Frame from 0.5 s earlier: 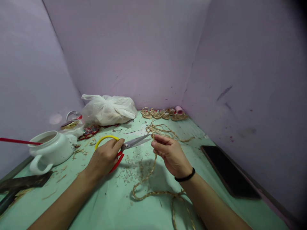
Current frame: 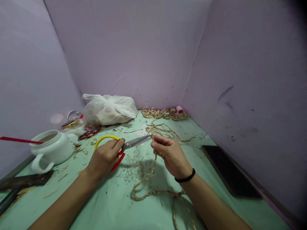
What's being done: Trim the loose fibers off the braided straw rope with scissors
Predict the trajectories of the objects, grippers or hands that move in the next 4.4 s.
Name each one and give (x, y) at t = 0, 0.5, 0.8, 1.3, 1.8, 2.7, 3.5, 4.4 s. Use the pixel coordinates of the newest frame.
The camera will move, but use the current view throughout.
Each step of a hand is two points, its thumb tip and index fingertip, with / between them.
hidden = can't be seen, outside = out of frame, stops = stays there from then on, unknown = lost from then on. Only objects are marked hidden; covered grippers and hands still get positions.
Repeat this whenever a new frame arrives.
scissors with red and yellow handles: (122, 147) (121, 145) (121, 146) (123, 148) (123, 148) (135, 161) (119, 119) (143, 122)
braided straw rope: (155, 148) (155, 148) (155, 148) (155, 148) (147, 155) (145, 163) (137, 161) (146, 147)
left hand: (117, 149)/(125, 141) (118, 148)/(124, 139) (117, 148)/(124, 140) (118, 150)/(126, 142) (135, 152)/(131, 148) (143, 174)/(141, 166) (132, 123)/(127, 118) (144, 125)/(145, 122)
right hand: (151, 144)/(153, 138) (150, 144)/(152, 138) (151, 144)/(153, 138) (151, 144)/(152, 137) (144, 148)/(147, 143) (144, 149)/(144, 150) (134, 157)/(131, 160) (143, 143)/(142, 144)

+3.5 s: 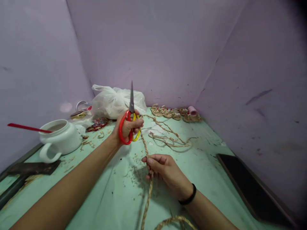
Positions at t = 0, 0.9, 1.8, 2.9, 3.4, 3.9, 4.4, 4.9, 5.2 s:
scissors with red and yellow handles: (131, 115) (153, 120) (145, 120) (134, 112) (138, 152) stops
braided straw rope: (149, 164) (157, 148) (152, 155) (156, 158) (157, 159) (157, 161) (158, 160) (160, 162) (160, 162)
left hand: (145, 120)/(139, 114) (154, 123)/(156, 120) (148, 121)/(146, 117) (137, 112)/(136, 114) (133, 153)/(141, 146) (135, 151)/(141, 144) (136, 150)/(140, 147) (137, 150)/(139, 150) (136, 150)/(138, 151)
right hand: (146, 159)/(142, 162) (156, 144)/(153, 144) (150, 162)/(149, 149) (154, 153)/(153, 155) (154, 157)/(151, 150) (152, 157)/(149, 151) (154, 154)/(151, 151) (156, 155)/(153, 154) (156, 157)/(153, 154)

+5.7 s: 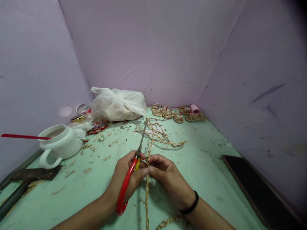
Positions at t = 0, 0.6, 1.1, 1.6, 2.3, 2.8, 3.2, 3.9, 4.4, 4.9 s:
scissors with red and yellow handles: (137, 159) (138, 162) (145, 170) (136, 158) (139, 157) (135, 154) (137, 155) (136, 152) (134, 153) (138, 154)
braided straw rope: (148, 165) (150, 163) (158, 158) (160, 161) (160, 162) (165, 160) (165, 161) (167, 162) (167, 160) (160, 166)
left hand: (151, 169)/(145, 161) (149, 175)/(145, 163) (151, 183)/(151, 171) (136, 162)/(141, 152) (134, 158)/(140, 152) (132, 155)/(137, 146) (133, 155)/(138, 149) (134, 152)/(137, 148) (131, 154)/(136, 151) (135, 156)/(143, 147)
right hand: (148, 169)/(148, 162) (154, 162)/(155, 150) (162, 153)/(161, 145) (160, 153)/(160, 149) (157, 155)/(156, 152) (164, 151)/(163, 147) (162, 153)/(161, 147) (164, 153)/(161, 148) (165, 152)/(163, 148) (156, 159)/(153, 149)

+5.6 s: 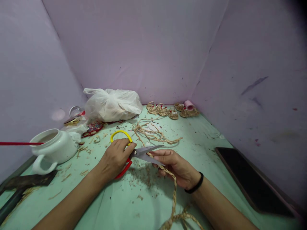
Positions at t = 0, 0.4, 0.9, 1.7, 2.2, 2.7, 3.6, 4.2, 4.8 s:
scissors with red and yellow handles: (133, 153) (134, 155) (133, 155) (125, 149) (133, 159) (135, 160) (135, 155) stops
braided straw rope: (160, 166) (161, 169) (161, 168) (148, 162) (145, 167) (146, 164) (157, 166) (158, 169) (159, 168)
left hand: (130, 151)/(135, 146) (132, 153)/(137, 149) (131, 154)/(136, 151) (134, 153)/(132, 149) (148, 165)/(141, 158) (149, 171)/(143, 161) (131, 157)/(138, 149) (131, 154)/(135, 150) (130, 156)/(135, 155)
right hand: (152, 159)/(146, 156) (151, 161)/(147, 160) (152, 162)/(146, 158) (148, 161)/(145, 156) (145, 162)/(144, 158) (146, 162)/(148, 158) (150, 158)/(150, 149) (150, 161)/(148, 152) (152, 161)/(150, 153)

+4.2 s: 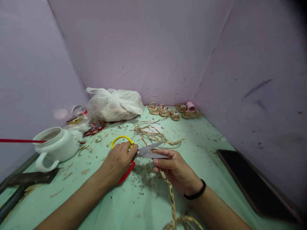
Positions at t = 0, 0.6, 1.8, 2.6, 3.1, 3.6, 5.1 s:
scissors with red and yellow handles: (136, 154) (135, 155) (128, 152) (133, 151) (132, 151) (129, 150) (128, 146)
braided straw rope: (160, 170) (161, 169) (151, 162) (150, 159) (150, 160) (151, 157) (145, 169)
left hand: (132, 154)/(136, 150) (132, 156)/(137, 155) (126, 157)/(131, 153) (127, 151)/(134, 145) (127, 151)/(133, 147) (125, 154)/(130, 154) (142, 149)/(135, 142)
right hand: (153, 162)/(150, 152) (154, 161)/(152, 153) (148, 157)/(148, 157) (149, 159)/(144, 147) (150, 159)/(145, 153) (151, 157)/(147, 147) (142, 166)/(142, 168)

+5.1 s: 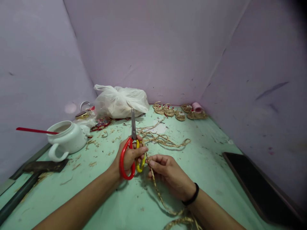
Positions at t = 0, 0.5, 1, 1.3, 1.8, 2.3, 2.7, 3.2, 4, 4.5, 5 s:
scissors with red and yellow handles: (134, 142) (136, 145) (134, 141) (127, 135) (133, 136) (141, 149) (143, 152) (144, 152) (143, 150) (143, 150) (134, 147)
braided straw rope: (150, 165) (146, 166) (147, 164) (145, 164) (150, 160) (159, 153) (159, 156) (161, 155) (162, 159) (162, 159) (151, 157)
left hand: (148, 146)/(141, 139) (148, 151)/(143, 145) (147, 144)/(140, 139) (142, 141)/(134, 132) (141, 139)/(138, 139) (138, 152)/(145, 145) (139, 153)/(145, 147) (139, 154)/(145, 151) (137, 150)/(144, 143) (138, 151)/(143, 146) (148, 153)/(143, 146)
right hand: (148, 162)/(147, 164) (147, 173)/(147, 179) (143, 164)/(145, 169) (142, 170)/(141, 171) (146, 161)/(144, 159) (157, 149)/(156, 155) (157, 154)/(156, 149) (157, 152)/(158, 154) (158, 154)/(158, 147) (157, 154)/(157, 148) (153, 158)/(153, 156)

